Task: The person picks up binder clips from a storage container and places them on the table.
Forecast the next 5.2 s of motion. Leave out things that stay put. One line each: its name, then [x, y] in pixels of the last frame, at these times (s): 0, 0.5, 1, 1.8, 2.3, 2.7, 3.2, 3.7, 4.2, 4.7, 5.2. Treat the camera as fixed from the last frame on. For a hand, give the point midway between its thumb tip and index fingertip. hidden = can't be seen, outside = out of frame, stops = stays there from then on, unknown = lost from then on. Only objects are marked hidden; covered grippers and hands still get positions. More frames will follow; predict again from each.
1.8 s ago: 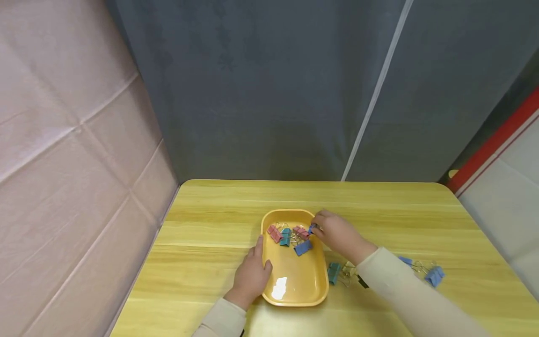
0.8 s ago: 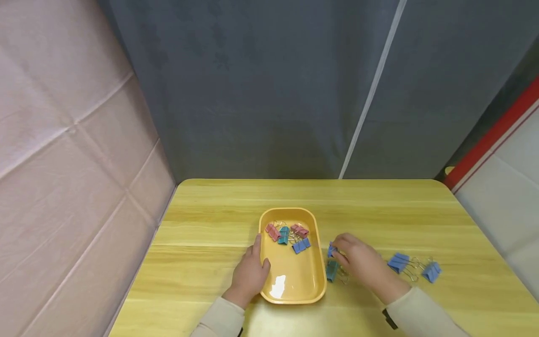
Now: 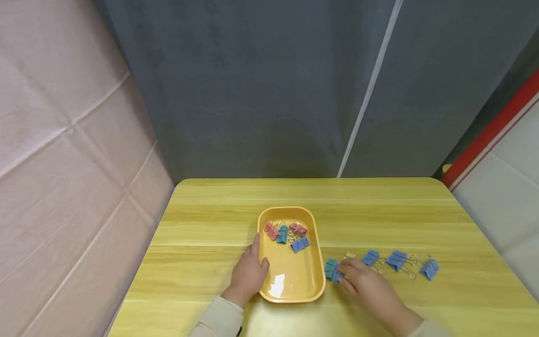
blue binder clip: [337, 276] [334, 289] [331, 295] [327, 298] [327, 300] [328, 300] stops
right hand: [338, 278] [334, 291] [330, 299] [327, 303] [327, 308] [328, 309] [329, 310] [329, 308] [334, 290] [324, 261] [304, 245]

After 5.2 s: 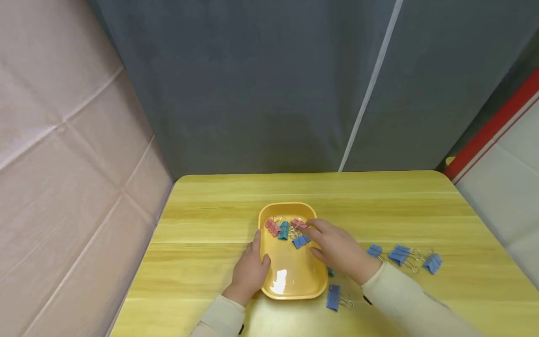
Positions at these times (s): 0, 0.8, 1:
right hand: [306, 243] [291, 236] unknown

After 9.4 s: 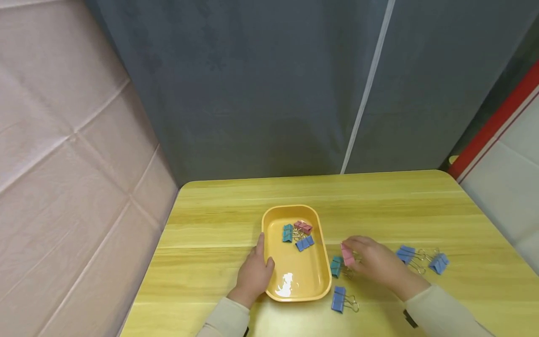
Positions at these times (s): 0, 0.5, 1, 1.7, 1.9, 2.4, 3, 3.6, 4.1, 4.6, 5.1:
pink binder clip: [348, 256] [352, 264] [358, 273] [364, 283] [366, 286] [366, 293] [367, 298] stops
right hand: [346, 255] [351, 264] [357, 274] [363, 286] [364, 287] [366, 294] [365, 300] stops

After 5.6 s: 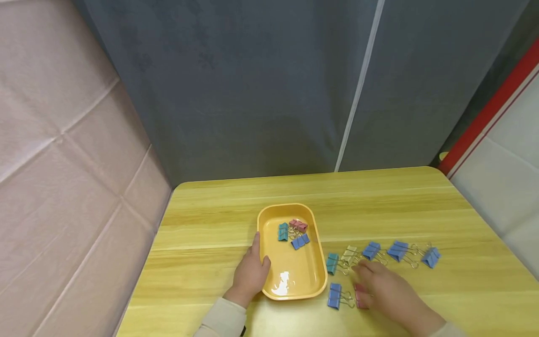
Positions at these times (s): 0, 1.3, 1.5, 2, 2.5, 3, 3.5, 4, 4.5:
right hand: [356, 284] [335, 251] [329, 246] [312, 235] [296, 232] [285, 233] [281, 237] [279, 237] unknown

